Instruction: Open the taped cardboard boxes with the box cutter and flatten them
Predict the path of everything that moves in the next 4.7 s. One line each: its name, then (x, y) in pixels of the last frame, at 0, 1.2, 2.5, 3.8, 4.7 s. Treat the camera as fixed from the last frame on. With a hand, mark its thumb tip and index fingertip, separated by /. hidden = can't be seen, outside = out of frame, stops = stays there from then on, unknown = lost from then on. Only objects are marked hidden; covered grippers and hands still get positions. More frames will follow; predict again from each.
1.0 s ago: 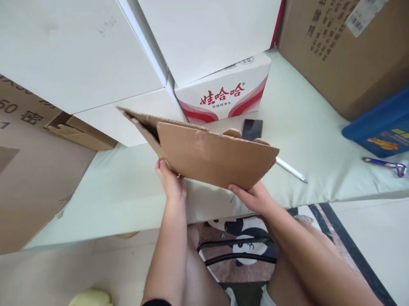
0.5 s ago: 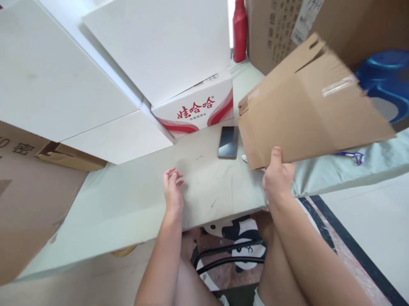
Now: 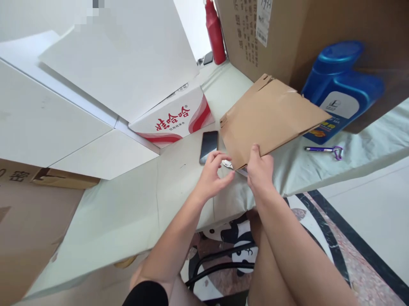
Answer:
large brown cardboard box: (268, 119) (214, 85) (239, 109) stops
small taped cardboard box: (64, 178) (64, 178) (64, 178) (58, 203) (43, 235)
left hand: (233, 173)/(232, 162) (226, 100)/(226, 105) (107, 219)/(111, 221) (83, 244)/(81, 248) (57, 266)/(65, 253)
right hand: (255, 142)/(249, 145) (228, 152)/(231, 137) (179, 196)/(181, 190) (52, 205)/(58, 203) (56, 251)/(54, 254)

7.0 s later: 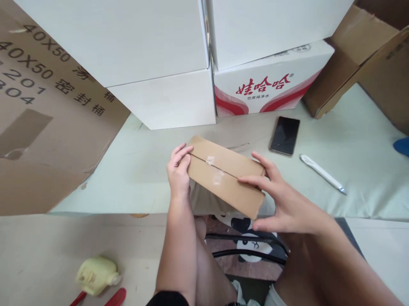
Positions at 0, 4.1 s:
small taped cardboard box: (224, 177) (242, 176)
left hand: (190, 154)/(191, 149) (218, 172)/(218, 168)
right hand: (247, 226)/(238, 182) (301, 292)/(290, 281)

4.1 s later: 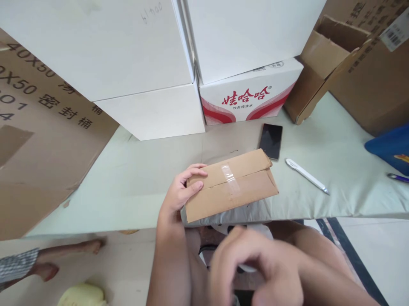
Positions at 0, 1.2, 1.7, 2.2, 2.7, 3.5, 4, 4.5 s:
white box cutter: (307, 176) (339, 151) (304, 184) (282, 173) (280, 173) (279, 174) (282, 174) (289, 149)
left hand: (205, 182)/(207, 178) (208, 182)/(207, 177) (208, 183)/(208, 178) (208, 183)/(209, 178) (208, 185)/(219, 179) (227, 189)/(232, 176) (226, 191)/(230, 177) (219, 188)/(223, 180)
right hand: (274, 303)/(271, 292) (328, 150)/(332, 151) (265, 187)/(262, 177) (248, 177)/(247, 178) (247, 179)/(244, 181) (245, 179)/(242, 184) (251, 177)/(249, 184) (276, 159)/(277, 155)

